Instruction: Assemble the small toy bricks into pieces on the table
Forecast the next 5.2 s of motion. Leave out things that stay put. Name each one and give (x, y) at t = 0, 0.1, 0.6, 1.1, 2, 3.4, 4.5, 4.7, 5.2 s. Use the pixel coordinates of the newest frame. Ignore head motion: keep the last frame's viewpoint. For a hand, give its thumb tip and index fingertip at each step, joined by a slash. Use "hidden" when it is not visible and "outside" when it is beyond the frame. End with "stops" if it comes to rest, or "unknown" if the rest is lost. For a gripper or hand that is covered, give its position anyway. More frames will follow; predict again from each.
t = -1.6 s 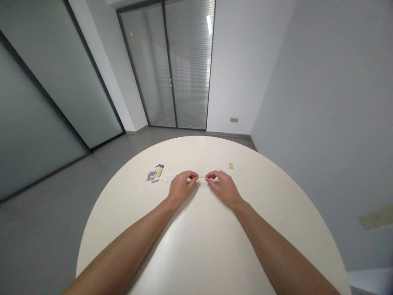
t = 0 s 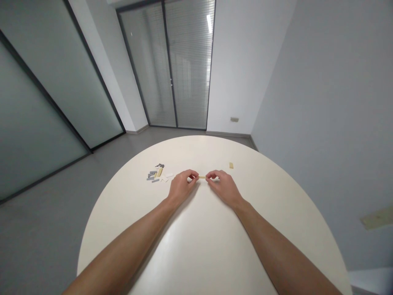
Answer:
thin tan toy brick: (202, 177) (202, 177) (202, 177) (202, 178) (203, 177) (202, 176) (202, 176) (201, 176) (212, 173)
right hand: (208, 179)/(206, 178) (208, 179)/(206, 178) (208, 179)/(207, 177) (209, 178)/(206, 178) (209, 178)/(207, 177) (208, 178)/(206, 177) (208, 178)/(206, 177) (209, 179)/(206, 177) (218, 175)/(214, 173)

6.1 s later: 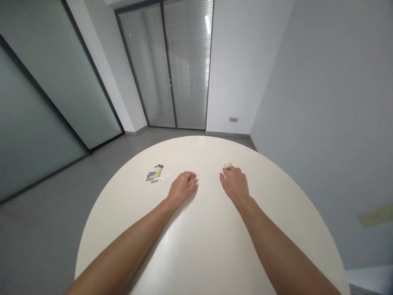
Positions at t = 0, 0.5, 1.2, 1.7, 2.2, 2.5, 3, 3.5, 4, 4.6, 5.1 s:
small white toy brick: (168, 175) (168, 175) (185, 178) (199, 180) (201, 181) (201, 181) (200, 180) (201, 175) stops
left hand: (195, 180)/(195, 177) (195, 180)/(195, 177) (193, 177)/(190, 172) (195, 187)/(205, 172) (197, 185)/(200, 174) (198, 184)/(200, 182) (196, 181)/(198, 182) (196, 180)/(199, 174) stops
right hand: (221, 174)/(221, 173) (222, 174)/(225, 168) (218, 175)/(218, 171) (203, 184)/(202, 179) (204, 182)/(203, 183) (203, 182)/(202, 184) (205, 181)/(202, 181) (207, 177)/(204, 175) (206, 178)/(203, 175) stops

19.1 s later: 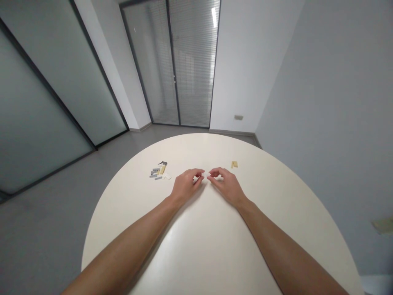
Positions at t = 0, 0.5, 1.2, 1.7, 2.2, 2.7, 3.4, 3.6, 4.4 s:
small white toy brick: (206, 175) (207, 174) (206, 174) (206, 176) (206, 175) (215, 172) (215, 163) stops
left hand: (201, 177)/(204, 171) (202, 177)/(204, 172) (201, 177)/(205, 174) (201, 177)/(205, 175) (200, 177)/(203, 175) (200, 180)/(203, 179) (198, 178)/(200, 177) (193, 175)/(189, 168) (184, 169)/(177, 162)
right hand: (209, 177)/(210, 174) (209, 177)/(209, 173) (208, 177)/(208, 175) (208, 177)/(207, 176) (210, 176)/(209, 176) (217, 175)/(216, 175) (211, 175)/(214, 165) (212, 176)/(213, 168) (212, 178)/(213, 171)

